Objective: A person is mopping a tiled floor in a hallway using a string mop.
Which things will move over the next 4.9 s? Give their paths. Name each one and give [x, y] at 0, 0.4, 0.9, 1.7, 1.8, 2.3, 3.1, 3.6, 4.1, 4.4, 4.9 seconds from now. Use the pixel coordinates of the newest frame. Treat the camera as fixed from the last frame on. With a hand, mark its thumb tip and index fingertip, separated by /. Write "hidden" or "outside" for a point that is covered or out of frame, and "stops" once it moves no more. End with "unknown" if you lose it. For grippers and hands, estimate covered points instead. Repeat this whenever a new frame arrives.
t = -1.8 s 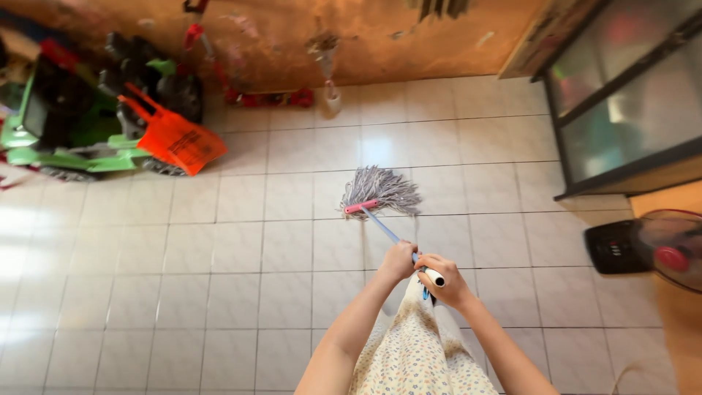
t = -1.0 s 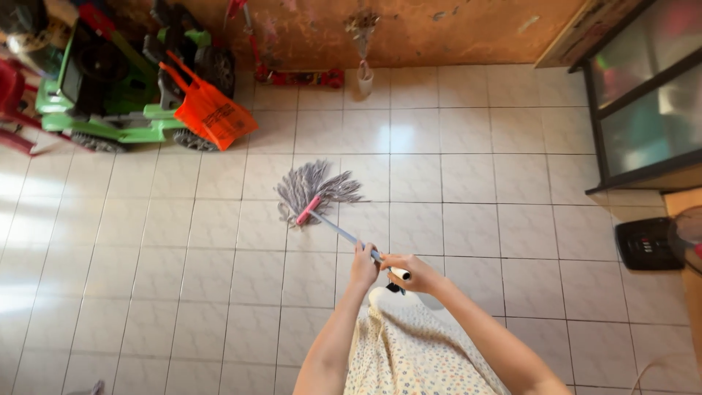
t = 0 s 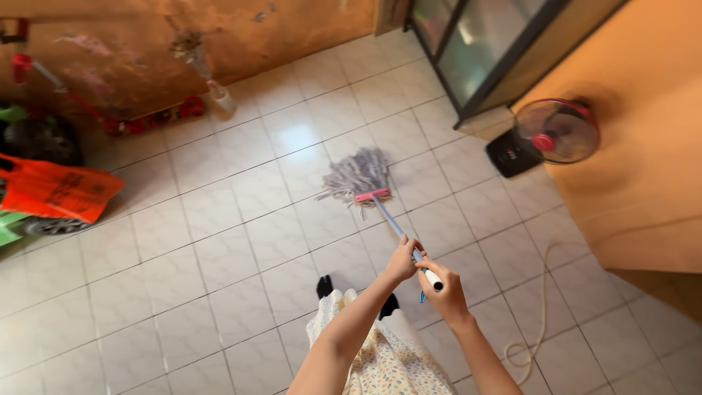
grey string mop with blue handle: [374, 196] [428, 205] [336, 223] [209, 322] [223, 314] [342, 243] [339, 210] [204, 212] [177, 194] [204, 166] [308, 114]
left hand: [427, 252]/[421, 251] [460, 272]/[456, 271] [392, 270]/[393, 263] [316, 307]/[307, 301] [329, 298]/[320, 295] [419, 290]/[413, 285] [406, 266]/[404, 260] [302, 243]/[296, 235] [276, 204]/[272, 207] [292, 188]/[287, 190] [376, 158]/[372, 160]
right hand: [420, 273]/[415, 267] [461, 289]/[458, 285] [396, 285]/[394, 283] [311, 333]/[303, 332] [326, 330]/[317, 327] [412, 325]/[408, 317] [409, 284]/[407, 281] [298, 254]/[291, 253] [267, 214]/[254, 213] [280, 198]/[267, 194] [364, 160]/[357, 157]

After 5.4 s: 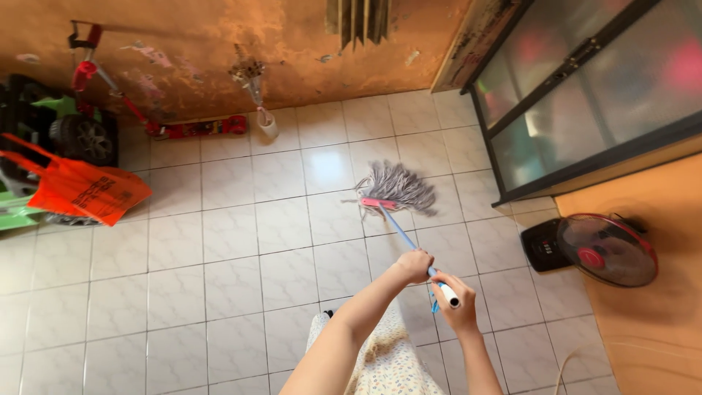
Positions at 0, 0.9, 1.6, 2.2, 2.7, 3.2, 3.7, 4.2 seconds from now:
grey string mop with blue handle: [381, 205] [217, 243] [382, 208] [371, 219] [255, 248] [177, 301] [271, 275] [417, 261]
left hand: [439, 271]/[429, 267] [315, 269]/[310, 259] [451, 274]/[446, 267] [435, 282]/[429, 270] [331, 287]/[328, 276] [284, 312]/[276, 301] [368, 306]/[358, 294] [461, 335]/[458, 317]
right hand: [435, 286]/[432, 281] [313, 284]/[305, 278] [455, 292]/[451, 280] [438, 301]/[435, 296] [327, 312]/[321, 303] [272, 344]/[263, 336] [366, 341]/[359, 329] [463, 357]/[462, 347]

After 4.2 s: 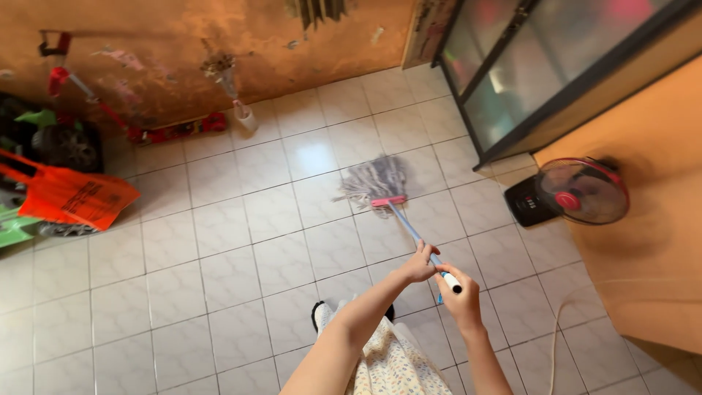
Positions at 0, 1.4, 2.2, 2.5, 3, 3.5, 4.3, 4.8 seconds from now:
grey string mop with blue handle: [389, 203] [210, 267] [276, 274] [352, 262] [444, 267] [382, 272] [256, 317] [311, 305]
left hand: [440, 268]/[437, 255] [293, 296]/[286, 294] [362, 297]/[355, 294] [417, 307]/[413, 298] [475, 328]/[461, 328] [431, 319]/[429, 313] [339, 324]/[335, 319] [402, 313]/[393, 314]
right hand: [436, 277]/[435, 269] [272, 331]/[266, 323] [360, 335]/[352, 329] [419, 340]/[410, 336] [464, 357]/[462, 350] [435, 352]/[432, 349] [347, 360]/[336, 360] [417, 366]/[405, 367]

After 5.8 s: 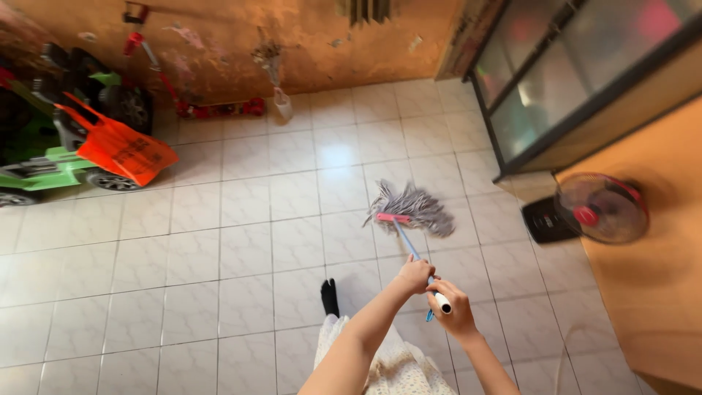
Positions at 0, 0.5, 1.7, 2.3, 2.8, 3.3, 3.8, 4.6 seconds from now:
grey string mop with blue handle: [393, 219] [291, 192] [268, 160] [401, 129] [430, 135] [310, 130] [215, 152] [324, 147]
left hand: [436, 279]/[432, 278] [351, 232]/[347, 235] [342, 203]/[335, 201] [436, 196]/[431, 191] [442, 205]/[437, 203] [353, 198]/[352, 193] [286, 202]/[286, 198] [382, 213]/[381, 208]
right hand: [430, 296]/[427, 291] [335, 246]/[332, 244] [330, 207]/[325, 207] [421, 184]/[419, 183] [430, 195]/[430, 192] [346, 189]/[341, 186] [282, 195]/[276, 193] [376, 213]/[372, 210]

